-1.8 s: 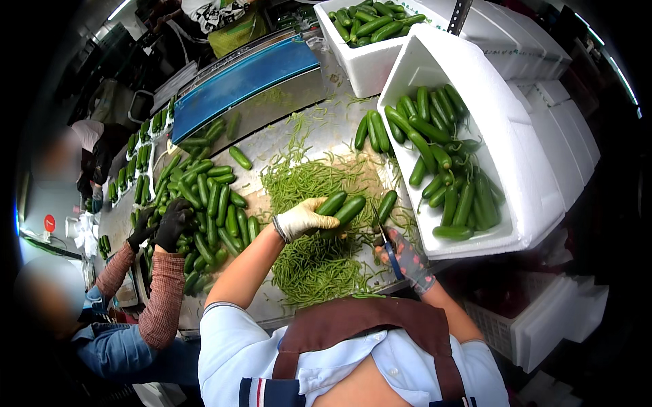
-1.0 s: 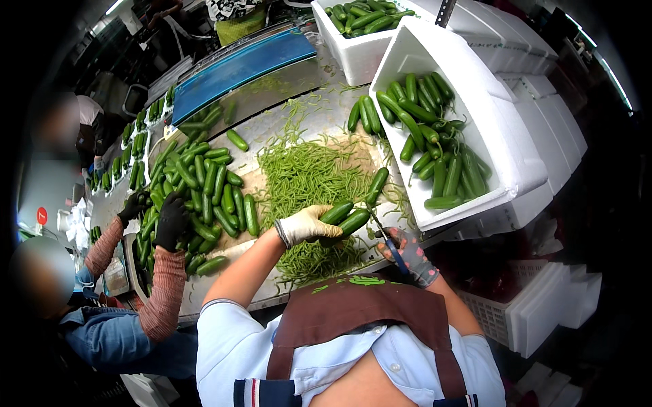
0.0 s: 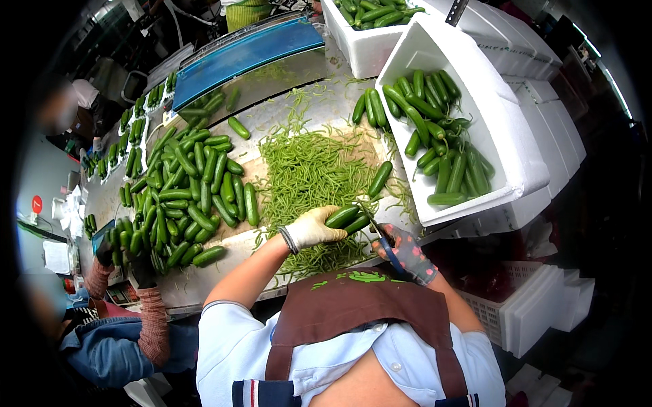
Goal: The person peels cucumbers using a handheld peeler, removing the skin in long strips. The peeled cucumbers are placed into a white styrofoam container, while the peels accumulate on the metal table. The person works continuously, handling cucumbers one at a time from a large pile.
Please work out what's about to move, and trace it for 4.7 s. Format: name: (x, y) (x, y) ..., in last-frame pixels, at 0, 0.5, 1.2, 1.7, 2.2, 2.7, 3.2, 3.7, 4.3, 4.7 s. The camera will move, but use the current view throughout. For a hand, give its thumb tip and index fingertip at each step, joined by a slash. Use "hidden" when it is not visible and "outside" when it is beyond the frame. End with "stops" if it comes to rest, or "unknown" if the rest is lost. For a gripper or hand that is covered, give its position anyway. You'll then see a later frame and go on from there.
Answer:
pair of green cucumbers: (349, 219) (309, 187) (195, 171) hidden hidden hidden hidden hidden hidden hidden
bunch of three cucumbers: (368, 108) (368, 108) (368, 108) (368, 108) (367, 126) (345, 134) (349, 134) (344, 125) (326, 178) (345, 227)
left hand: (346, 235)/(343, 214) (301, 176)/(318, 175) (177, 167)/(189, 155) (346, 109)/(343, 104) (380, 118)/(372, 105) (335, 138)/(344, 116) (333, 140)/(356, 113) (336, 145)/(339, 107) (307, 173)/(351, 163) (341, 257)/(358, 202)
right hand: (378, 248)/(378, 231) (388, 227)/(374, 229) (384, 232)/(373, 236) (388, 233)/(377, 239) (392, 237)/(379, 243) (394, 237)/(381, 244) (390, 241)/(374, 251) (381, 241)/(379, 242) (391, 239)/(389, 237) (379, 244)/(377, 229)

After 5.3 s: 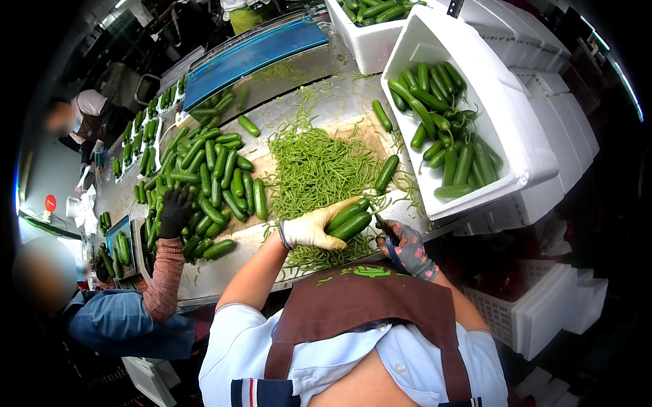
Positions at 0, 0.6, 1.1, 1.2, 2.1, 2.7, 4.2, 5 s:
blue-handled scissors: (387, 235) (386, 236) (386, 240) (388, 243) (419, 245) (423, 244) (405, 232) (387, 240)
bunch of three cucumbers: (349, 220) (308, 200) (174, 149) hidden hidden hidden hidden hidden
handful of cucumbers: hidden hidden (457, 173) (457, 173) (456, 174) (459, 170) (353, 204) (183, 154)
left hand: (345, 249)/(359, 199) (313, 213)/(320, 191) (160, 148)/(177, 135) (199, 127)/(217, 118) (460, 185)/(455, 155) (471, 170)/(465, 164) (360, 195)/(371, 196) (186, 148)/(196, 139)
right hand: (382, 245)/(382, 229) (399, 229)/(378, 233) (381, 247)/(379, 239) (384, 248)/(383, 241) (426, 240)/(409, 242) (430, 243)/(414, 240) (399, 235)/(400, 233) (394, 234)/(380, 241)

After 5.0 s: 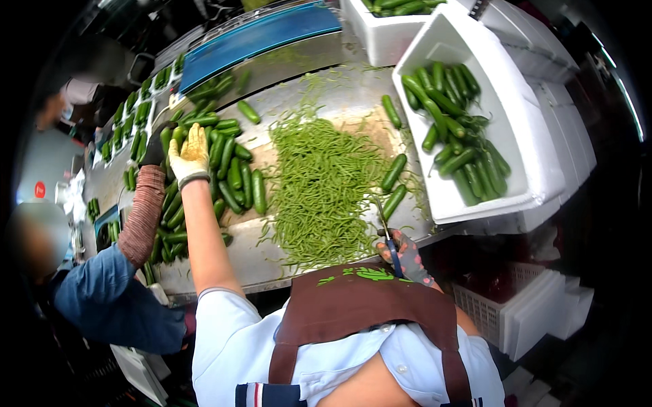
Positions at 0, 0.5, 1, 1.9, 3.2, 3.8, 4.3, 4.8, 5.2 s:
blue-handled scissors: (389, 240) (405, 245) (407, 240) (397, 235) (386, 239) (410, 238) (423, 221) (420, 238) (414, 229)
single green cucumber: (393, 172) (393, 172) (398, 164) (382, 194) hidden hidden hidden hidden hidden
short green cucumber: (393, 202) (399, 200) (382, 164) (362, 199) hidden hidden hidden hidden hidden
pair of long cucumbers: hidden hidden hidden hidden hidden hidden hidden (461, 113) (366, 129)
left hand: (182, 133)/(193, 123) (388, 208)/(392, 182) (391, 175)/(387, 167) (373, 212)/(371, 196) (331, 123)/(335, 118) (477, 156)/(485, 118) (487, 140)/(484, 130) (460, 79)/(461, 81) (368, 76)/(367, 86)
right hand: (396, 234)/(382, 240) (413, 241)/(405, 240) (417, 232)/(396, 243) (395, 244)/(391, 231) (386, 239)/(376, 238) (419, 231)/(400, 225) (414, 209)/(395, 212) (420, 221)/(402, 230) (423, 222)/(404, 226)

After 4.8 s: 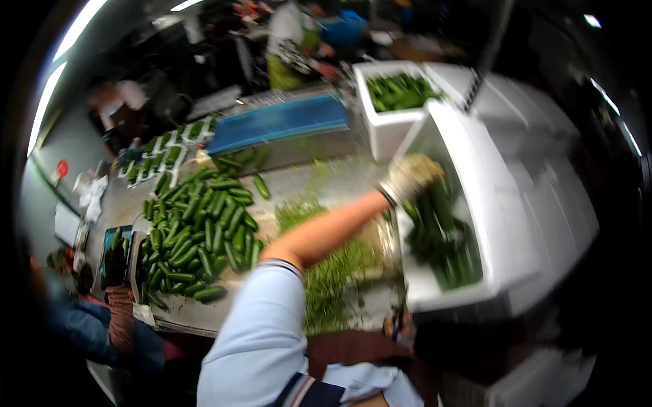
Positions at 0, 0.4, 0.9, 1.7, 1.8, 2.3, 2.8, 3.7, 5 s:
blue-handled scissors: (397, 321) (391, 312) (361, 271) (346, 277) (347, 276) (352, 280) (358, 278) (351, 285) (371, 290)
pair of long cucumbers: (436, 207) (344, 222) (316, 287) (326, 274) (327, 275) (325, 272) (280, 264) (320, 270) (359, 155)
left hand: (435, 174)/(438, 176) (349, 176)/(349, 184) (332, 246)/(332, 252) (321, 285)/(307, 261) (322, 290)/(308, 265) (316, 281)/(305, 269) (280, 267)/(282, 259) (317, 279)/(312, 258) (365, 155)/(366, 150)
right hand: (399, 305)/(380, 312) (400, 306)/(381, 308) (366, 268)/(352, 272) (348, 272)/(338, 279) (351, 274)/(340, 281) (350, 276)/(342, 278) (361, 276)/(351, 277) (360, 279)/(339, 287) (377, 286)/(366, 285)

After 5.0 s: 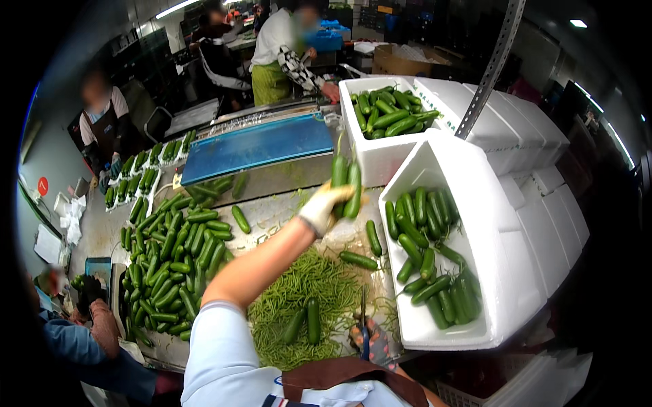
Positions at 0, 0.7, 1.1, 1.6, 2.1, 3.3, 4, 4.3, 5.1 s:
blue-handled scissors: (364, 326) (373, 311) (378, 320) (377, 345) (372, 348) (376, 347) (366, 348) (347, 336) (354, 352)
pair of long cucumbers: (346, 187) (337, 219) (336, 312) (302, 314) (325, 246) hidden hidden hidden hidden
pair of dark green cucumbers: (305, 323) (305, 323) (305, 323) (305, 323) (305, 323) (305, 323) (294, 317) (304, 320) (302, 336)
left hand: (353, 189)/(354, 180) (332, 218)/(347, 213) (339, 316)/(350, 311) (292, 295)/(319, 305) (332, 242)/(333, 241) (275, 310)/(275, 301) (288, 312)/(307, 304) (298, 322)/(319, 298) (302, 350)/(321, 334)
right hand: (370, 322)/(357, 321) (376, 320)/(370, 307) (385, 312)/(368, 312) (382, 340)/(370, 343) (376, 347)/(362, 354) (382, 341)/(364, 343) (372, 340)/(358, 356) (353, 327)/(335, 342) (364, 340)/(353, 350)

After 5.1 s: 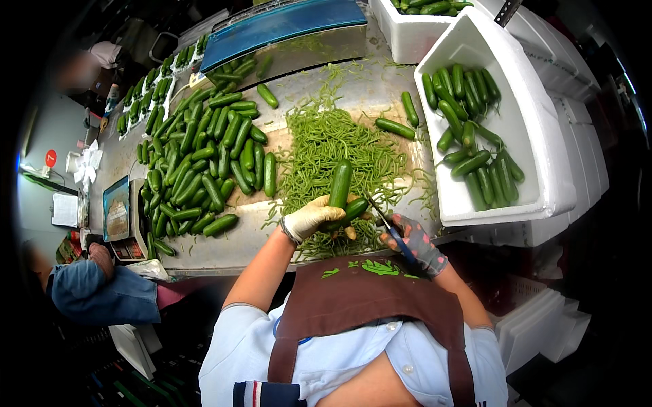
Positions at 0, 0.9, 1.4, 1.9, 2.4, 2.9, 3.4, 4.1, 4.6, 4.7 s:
blue-handled scissors: (391, 229) (396, 221) (397, 227) (394, 227) (400, 201) (397, 198) (400, 185) (407, 191) (353, 211) (346, 204)
pair of dark green cucumbers: (342, 199) (204, 151) hidden hidden hidden hidden hidden hidden hidden hidden
slim green cucumber: (410, 108) (410, 108) (410, 108) (409, 115) (365, 149) (339, 201) (331, 200) (311, 182) (295, 167) (306, 170)
small green cucumber: (395, 128) (395, 128) (399, 132) (402, 125) (368, 160) (351, 201) (342, 198) (309, 185) (283, 175) (292, 178)
left hand: (343, 214)/(360, 202) (199, 145)/(223, 140) (390, 131)/(398, 118) (392, 118)/(403, 107) (363, 173)/(370, 142) (353, 216)/(348, 180) (346, 215)/(339, 181) (311, 169)/(302, 148) (276, 156)/(300, 146) (285, 158)/(311, 150)
right hand: (402, 216)/(391, 225) (405, 225)/(395, 225) (401, 221)/(389, 232) (401, 223)/(388, 229) (408, 205)/(397, 197) (398, 190)/(386, 203) (391, 185)/(384, 200) (408, 188)/(401, 200) (349, 223)/(353, 198) (344, 218)/(348, 194)

